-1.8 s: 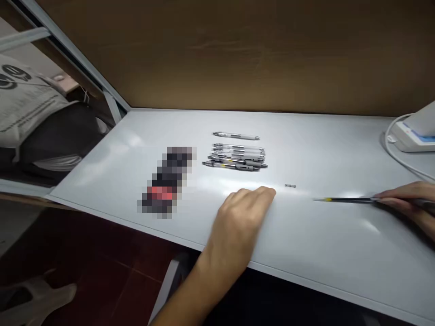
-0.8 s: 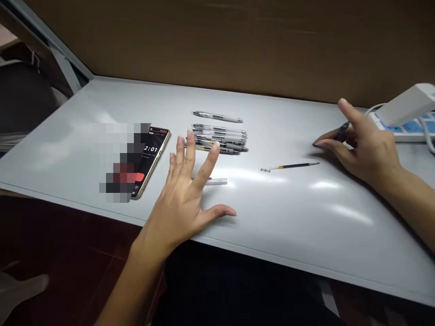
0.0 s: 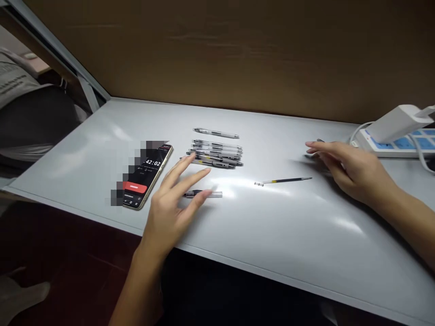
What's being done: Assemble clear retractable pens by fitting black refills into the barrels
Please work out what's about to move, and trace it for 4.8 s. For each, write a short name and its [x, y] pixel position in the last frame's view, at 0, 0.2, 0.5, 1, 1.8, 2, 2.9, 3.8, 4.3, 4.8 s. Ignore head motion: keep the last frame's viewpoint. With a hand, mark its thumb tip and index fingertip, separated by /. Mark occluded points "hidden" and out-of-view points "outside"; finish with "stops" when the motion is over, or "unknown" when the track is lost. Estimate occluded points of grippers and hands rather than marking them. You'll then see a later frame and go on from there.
black pen refill with yellow band: [287, 180] [287, 180] [287, 180] [287, 180] hidden hidden [301, 177] [310, 179] [279, 140] [287, 153]
gray pen grip section: [319, 142] [319, 142] [319, 142] [319, 142] [319, 142] [319, 142] [319, 142] [319, 142] [323, 151] [328, 160]
left hand: [213, 193]/[213, 169] [222, 196]/[224, 182] [256, 184]/[262, 165] [248, 176]/[251, 179] [256, 181]/[257, 189] [255, 180]/[259, 187] [277, 173]/[279, 176] [274, 174]/[278, 177] [271, 160]/[272, 160] [258, 156]/[264, 160]
right hand: [324, 159]/[307, 147] [312, 173]/[294, 164] [310, 175]/[286, 163] [306, 178]/[291, 156] [316, 183]/[292, 166] [312, 182]/[298, 173] [312, 185]/[305, 183] [309, 184]/[301, 170] [305, 173]/[291, 161] [319, 162]/[308, 153]

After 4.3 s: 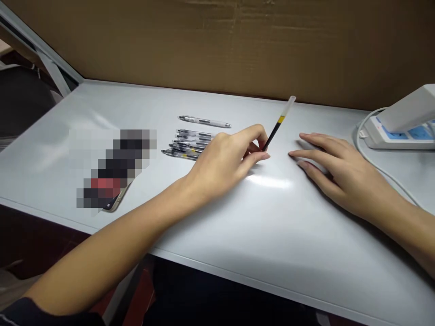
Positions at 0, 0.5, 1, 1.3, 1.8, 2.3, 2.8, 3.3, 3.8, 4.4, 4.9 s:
black pen refill with yellow band: [275, 130] [284, 146] [283, 143] [276, 138] [251, 140] [254, 138] [254, 129] [254, 125] [254, 127] [261, 136] [263, 156]
gray pen grip section: [327, 149] [330, 154] [331, 163] [312, 163] [299, 164] [302, 161] [300, 163] [303, 162] [313, 158] [302, 167] [299, 169]
left hand: [264, 155]/[265, 154] [249, 149]/[256, 155] [254, 155]/[258, 157] [261, 157]/[264, 157] [279, 156]/[277, 156] [298, 160]/[283, 154] [305, 155]/[281, 149] [306, 152]/[280, 146] [309, 150]/[282, 146] [313, 166]/[285, 157] [304, 179]/[297, 146]
right hand: [303, 169]/[288, 155] [320, 156]/[307, 145] [310, 163]/[300, 161] [319, 163]/[333, 163] [309, 169]/[315, 166] [314, 169]/[323, 168] [307, 173]/[306, 168] [313, 172]/[314, 168] [324, 167]/[333, 163] [303, 179]/[302, 167] [300, 180]/[294, 169]

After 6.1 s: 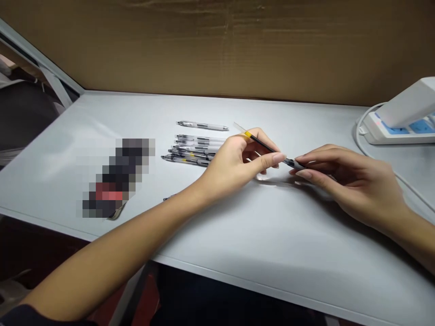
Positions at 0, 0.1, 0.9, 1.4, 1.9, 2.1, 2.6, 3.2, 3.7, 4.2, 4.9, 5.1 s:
black pen refill with yellow band: [260, 142] [258, 144] [257, 147] [263, 151] [274, 147] [275, 147] [287, 155] [289, 163] [292, 168] [289, 172] hidden hidden
left hand: [299, 158]/[278, 161] [297, 158]/[276, 161] [301, 159]/[275, 163] [308, 166]/[284, 167] [301, 155]/[297, 167] [295, 152]/[301, 165] [298, 156]/[304, 147] [288, 150]/[299, 156] [289, 166]/[301, 168] [287, 176]/[295, 165] [278, 165]/[264, 166] [256, 204]/[253, 193]
right hand: [302, 175]/[296, 166] [305, 173]/[299, 164] [306, 174]/[306, 168] [304, 177]/[298, 168] [300, 176]/[292, 166] [301, 178]/[294, 165] [303, 176]/[299, 164] [299, 180]/[288, 165] [301, 181]/[285, 170] [300, 180]/[283, 174] [307, 183]/[274, 169] [306, 182]/[275, 168]

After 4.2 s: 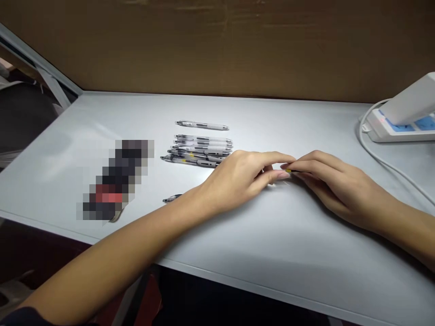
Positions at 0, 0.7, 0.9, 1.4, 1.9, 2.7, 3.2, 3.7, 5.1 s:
clear pen barrel with clicker: [173, 197] [173, 197] [173, 197] [173, 197] [173, 197] [285, 207] [283, 211] [289, 216] [288, 216]
left hand: [288, 175]/[296, 164] [279, 165]/[264, 166] [257, 205]/[254, 193] [252, 200]/[253, 176] [213, 212]/[229, 182] [276, 207]/[280, 205] [279, 210]/[285, 208] [285, 215]/[286, 218] [283, 214]/[285, 218]
right hand: [302, 180]/[284, 174] [309, 183]/[275, 169] [308, 182]/[276, 167] [308, 182]/[276, 168] [307, 180]/[276, 169] [295, 204]/[280, 205] [295, 211]/[283, 207] [296, 209]/[289, 209] [299, 209]/[284, 201]

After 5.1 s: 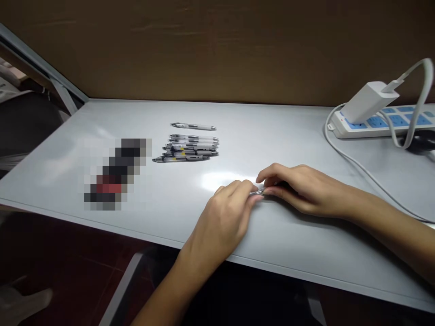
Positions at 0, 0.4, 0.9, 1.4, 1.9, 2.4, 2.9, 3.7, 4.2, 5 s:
gray pen grip section: hidden hidden hidden hidden [278, 189] hidden hidden hidden [269, 188] [264, 179]
clear pen barrel with clicker: [253, 193] [253, 193] [258, 192] [257, 191] [261, 194] hidden hidden hidden [244, 195] [237, 193]
left hand: [255, 196]/[258, 201] [256, 196]/[259, 199] [256, 197]/[259, 197] [256, 197]/[260, 197] [256, 199]/[260, 203] [256, 203]/[260, 208] [253, 206]/[259, 212] [258, 206]/[261, 204] [252, 197]/[257, 193] [247, 192]/[249, 192]
right hand: [268, 192]/[257, 187] [270, 193]/[255, 183] [270, 193]/[250, 172] [270, 193]/[247, 168] [267, 204]/[247, 169] [262, 218]/[238, 181] [258, 221]/[236, 186] [259, 217]/[239, 189] [265, 200]/[250, 187] [276, 178]/[270, 179]

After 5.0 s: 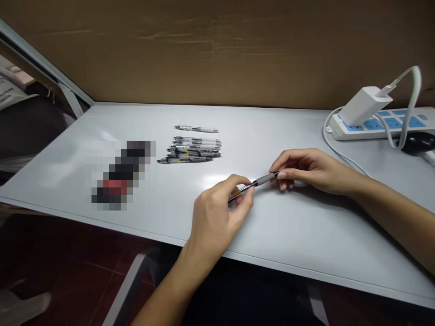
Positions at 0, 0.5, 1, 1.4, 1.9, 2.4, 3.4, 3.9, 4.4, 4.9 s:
gray pen grip section: [266, 178] [267, 178] [266, 176] [266, 179] [266, 179] [268, 180] [269, 183] [268, 186] [270, 188] [270, 183]
clear pen barrel with clicker: [240, 192] [241, 192] [241, 191] [243, 193] [243, 193] [244, 193] [248, 195] stops
left hand: [250, 192]/[251, 191] [250, 192]/[251, 193] [250, 191]/[250, 191] [251, 194]/[251, 193] [251, 193]/[251, 192] [252, 193]/[252, 193] [254, 196]/[254, 198] [255, 197]/[255, 195] [258, 198]/[264, 188] [257, 197]/[261, 188]
right hand: [277, 177]/[272, 179] [283, 173]/[279, 174] [281, 173]/[277, 178] [280, 174]/[276, 178] [278, 176]/[272, 179] [276, 185]/[272, 182] [275, 187]/[266, 178] [275, 183]/[275, 190] [273, 182]/[277, 191] [274, 189]/[271, 188]

